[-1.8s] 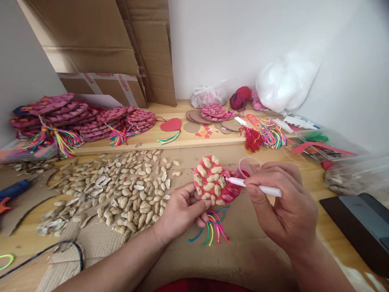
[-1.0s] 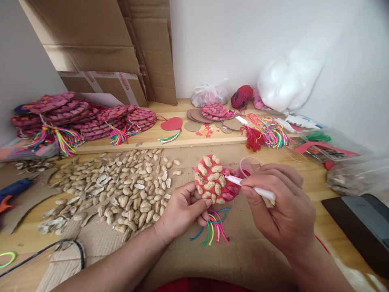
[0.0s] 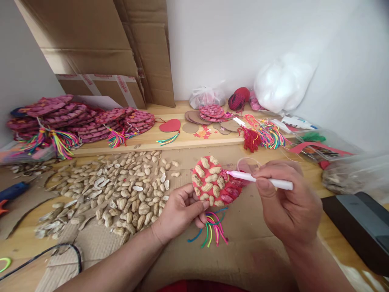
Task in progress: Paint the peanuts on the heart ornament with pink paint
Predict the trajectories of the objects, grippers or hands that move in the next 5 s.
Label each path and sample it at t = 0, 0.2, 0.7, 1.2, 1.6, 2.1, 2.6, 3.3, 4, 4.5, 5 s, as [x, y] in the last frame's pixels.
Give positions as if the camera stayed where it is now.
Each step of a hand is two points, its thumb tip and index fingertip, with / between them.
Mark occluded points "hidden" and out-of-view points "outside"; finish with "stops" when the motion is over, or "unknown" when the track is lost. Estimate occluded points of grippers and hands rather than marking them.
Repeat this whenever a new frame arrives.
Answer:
white paint pen with pink tip: [260, 179] [261, 181] [258, 182] [244, 187] [249, 190] [262, 180] [269, 178] [269, 181] [264, 169] [263, 169] [288, 166]
right hand: [258, 180]/[256, 178] [258, 180]/[256, 180] [255, 181]/[254, 181] [237, 188]/[238, 186] [240, 191]/[241, 188] [260, 181]/[259, 180] [268, 178]/[265, 176] [269, 180]/[265, 180] [260, 164]/[263, 167] [258, 164]/[261, 166] [286, 163]/[288, 162]

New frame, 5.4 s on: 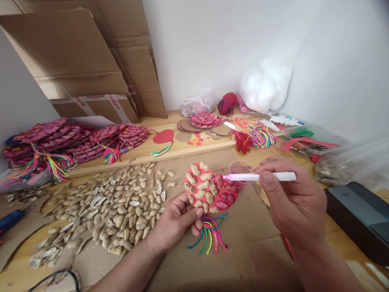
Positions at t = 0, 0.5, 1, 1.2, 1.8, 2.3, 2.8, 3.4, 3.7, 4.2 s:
white paint pen with pink tip: [260, 177] [256, 180] [258, 181] [258, 180] [258, 181] [257, 180] [259, 180] [260, 183] stops
right hand: [260, 174]/[260, 172] [257, 178]/[254, 177] [258, 178]/[254, 179] [259, 178]/[257, 178] [259, 178]/[257, 179] [258, 178]/[256, 178] [260, 178]/[257, 179] [259, 182]/[256, 181] [256, 184]/[255, 181] [255, 185]/[253, 182]

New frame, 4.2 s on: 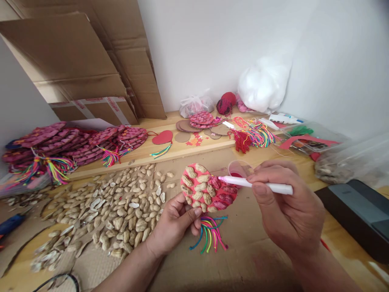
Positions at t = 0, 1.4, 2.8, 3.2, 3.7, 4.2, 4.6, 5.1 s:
peanut-covered heart ornament with tassel: [208, 190] [206, 188] [207, 188] [206, 189] [204, 186] stops
white paint pen with pink tip: [255, 184] [254, 185] [260, 184] [257, 183] [251, 187] [251, 187] [244, 187] [242, 184]
right hand: [253, 185]/[251, 182] [251, 187]/[250, 184] [255, 184]/[256, 180] [253, 187]/[252, 181] [247, 190]/[244, 186] [247, 190]/[245, 185] [242, 189]/[240, 186] [238, 188]/[237, 184]

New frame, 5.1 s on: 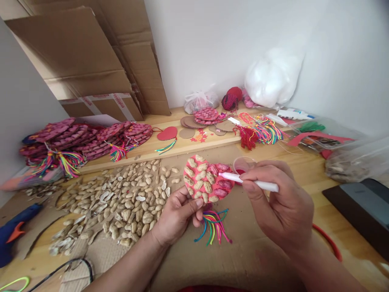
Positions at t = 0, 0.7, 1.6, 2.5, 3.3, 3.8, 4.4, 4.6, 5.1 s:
white paint pen with pink tip: [249, 181] [245, 182] [245, 180] [242, 184] [242, 181] [259, 165] [258, 167] [267, 164] [242, 180]
right hand: [245, 184]/[244, 180] [242, 184]/[241, 180] [243, 183]/[241, 179] [238, 185]/[236, 182] [241, 182]/[239, 178] [255, 161]/[259, 162] [255, 162]/[258, 164] [265, 161]/[267, 160] [239, 182]/[239, 177]

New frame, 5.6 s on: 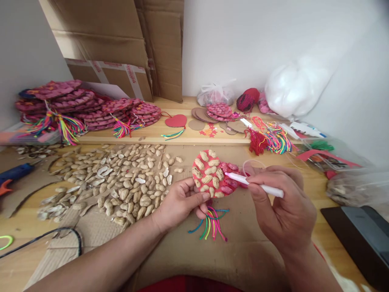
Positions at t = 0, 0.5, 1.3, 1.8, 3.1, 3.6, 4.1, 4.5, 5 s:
white paint pen with pink tip: [254, 184] [255, 184] [258, 187] [263, 184] hidden hidden [265, 170] [258, 171] [262, 169]
right hand: [249, 184]/[249, 181] [251, 185]/[252, 181] [253, 186]/[254, 184] [258, 185]/[258, 182] unknown

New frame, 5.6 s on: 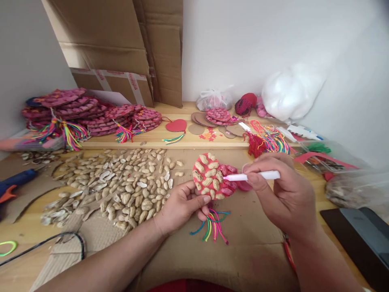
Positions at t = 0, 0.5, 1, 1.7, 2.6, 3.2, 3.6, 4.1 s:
white paint pen with pink tip: [252, 176] [247, 173] [248, 175] [245, 177] [239, 180] [238, 181] [243, 178] [258, 177]
right hand: [248, 175]/[246, 173] [247, 172]/[245, 171] [246, 176]/[244, 175] [240, 178]/[239, 176] [237, 179]/[237, 178] [236, 179]/[236, 179] [240, 178]/[241, 178] [254, 174]/[254, 174]

